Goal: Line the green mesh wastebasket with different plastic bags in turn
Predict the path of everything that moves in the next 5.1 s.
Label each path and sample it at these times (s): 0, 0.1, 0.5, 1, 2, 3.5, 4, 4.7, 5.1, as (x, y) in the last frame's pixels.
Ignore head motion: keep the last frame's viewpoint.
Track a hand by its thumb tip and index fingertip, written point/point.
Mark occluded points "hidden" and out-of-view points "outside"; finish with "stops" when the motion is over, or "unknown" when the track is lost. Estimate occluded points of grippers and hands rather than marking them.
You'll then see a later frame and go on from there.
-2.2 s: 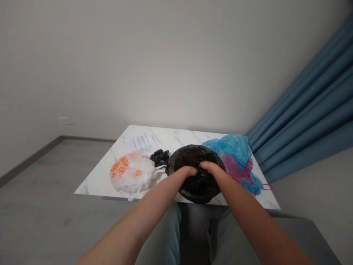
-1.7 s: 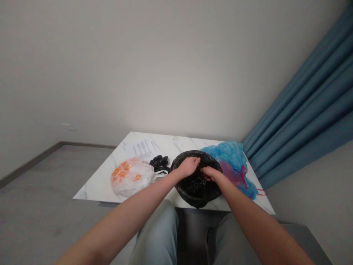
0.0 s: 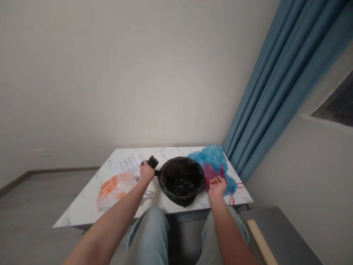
small crumpled black bag: (152, 163) (144, 147) (167, 142) hidden hidden hidden hidden hidden hidden
left hand: (150, 168)/(148, 164) (145, 154)/(140, 147) (169, 154)/(163, 143) (171, 168)/(171, 161) (156, 170)/(154, 170) (158, 188)/(159, 188) (155, 190)/(160, 188) (160, 201)/(165, 200) (159, 186)/(167, 190)
right hand: (217, 175)/(218, 179) (218, 177)/(219, 181) (221, 184)/(223, 187) (207, 169)/(206, 168) (208, 162)/(205, 164) (202, 168)/(202, 173) (202, 170)/(201, 170) (202, 163)/(202, 162) (216, 169)/(214, 169)

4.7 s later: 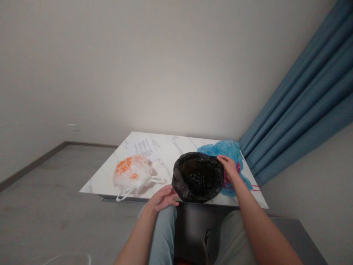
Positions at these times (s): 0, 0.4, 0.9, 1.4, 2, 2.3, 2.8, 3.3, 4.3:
left hand: (171, 190)/(176, 190) (171, 174)/(178, 179) (177, 160)/(179, 160) (178, 163)/(177, 159) (174, 176)/(175, 166) (168, 179)/(164, 171) (183, 192)/(181, 195) (184, 194)/(179, 193) (182, 189)/(183, 187)
right hand: (218, 158)/(218, 157) (233, 167)/(231, 167) (221, 184)/(221, 186) (217, 179)/(218, 179) (220, 173)/(221, 171) (219, 170)/(219, 169) (227, 156)/(224, 155) (210, 152)/(206, 153) (208, 155)/(204, 150)

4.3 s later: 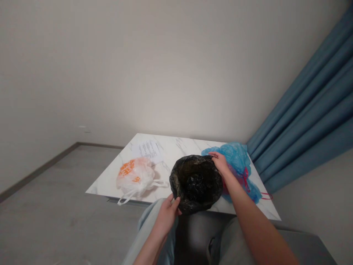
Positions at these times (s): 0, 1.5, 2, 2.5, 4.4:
left hand: (184, 197)/(185, 194) (170, 168)/(171, 171) unknown
right hand: (213, 159)/(208, 154) (222, 161)/(221, 164) (221, 189)/(219, 191) (221, 188)/(220, 193) (215, 187)/(219, 202)

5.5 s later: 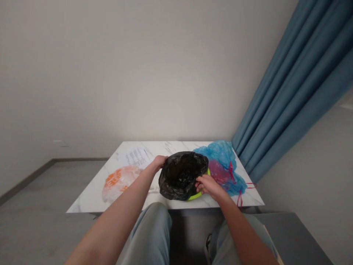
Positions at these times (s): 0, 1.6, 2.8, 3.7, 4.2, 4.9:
left hand: (171, 156)/(169, 159) (163, 186)/(163, 187) (145, 171)/(148, 172) (138, 175)/(137, 173) (156, 172)/(166, 171) (152, 172)/(158, 169)
right hand: (196, 179)/(197, 183) (200, 155)/(201, 161) (218, 167)/(218, 167) (226, 162)/(225, 165) (206, 163)/(209, 156) (217, 160)/(216, 163)

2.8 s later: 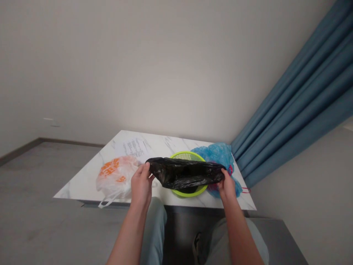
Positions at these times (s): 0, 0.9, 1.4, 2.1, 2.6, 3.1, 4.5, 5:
left hand: (151, 163)/(153, 165) (145, 167)/(143, 165) (165, 167)/(174, 166) (161, 166)/(166, 164) (184, 171)/(190, 169) (192, 171)/(191, 170) unknown
right hand: (222, 169)/(222, 169) (229, 164)/(228, 167) (213, 163)/(216, 157) (222, 162)/(221, 164) (204, 163)/(200, 160) (195, 167)/(190, 170) (207, 170)/(205, 174) (210, 170)/(209, 171)

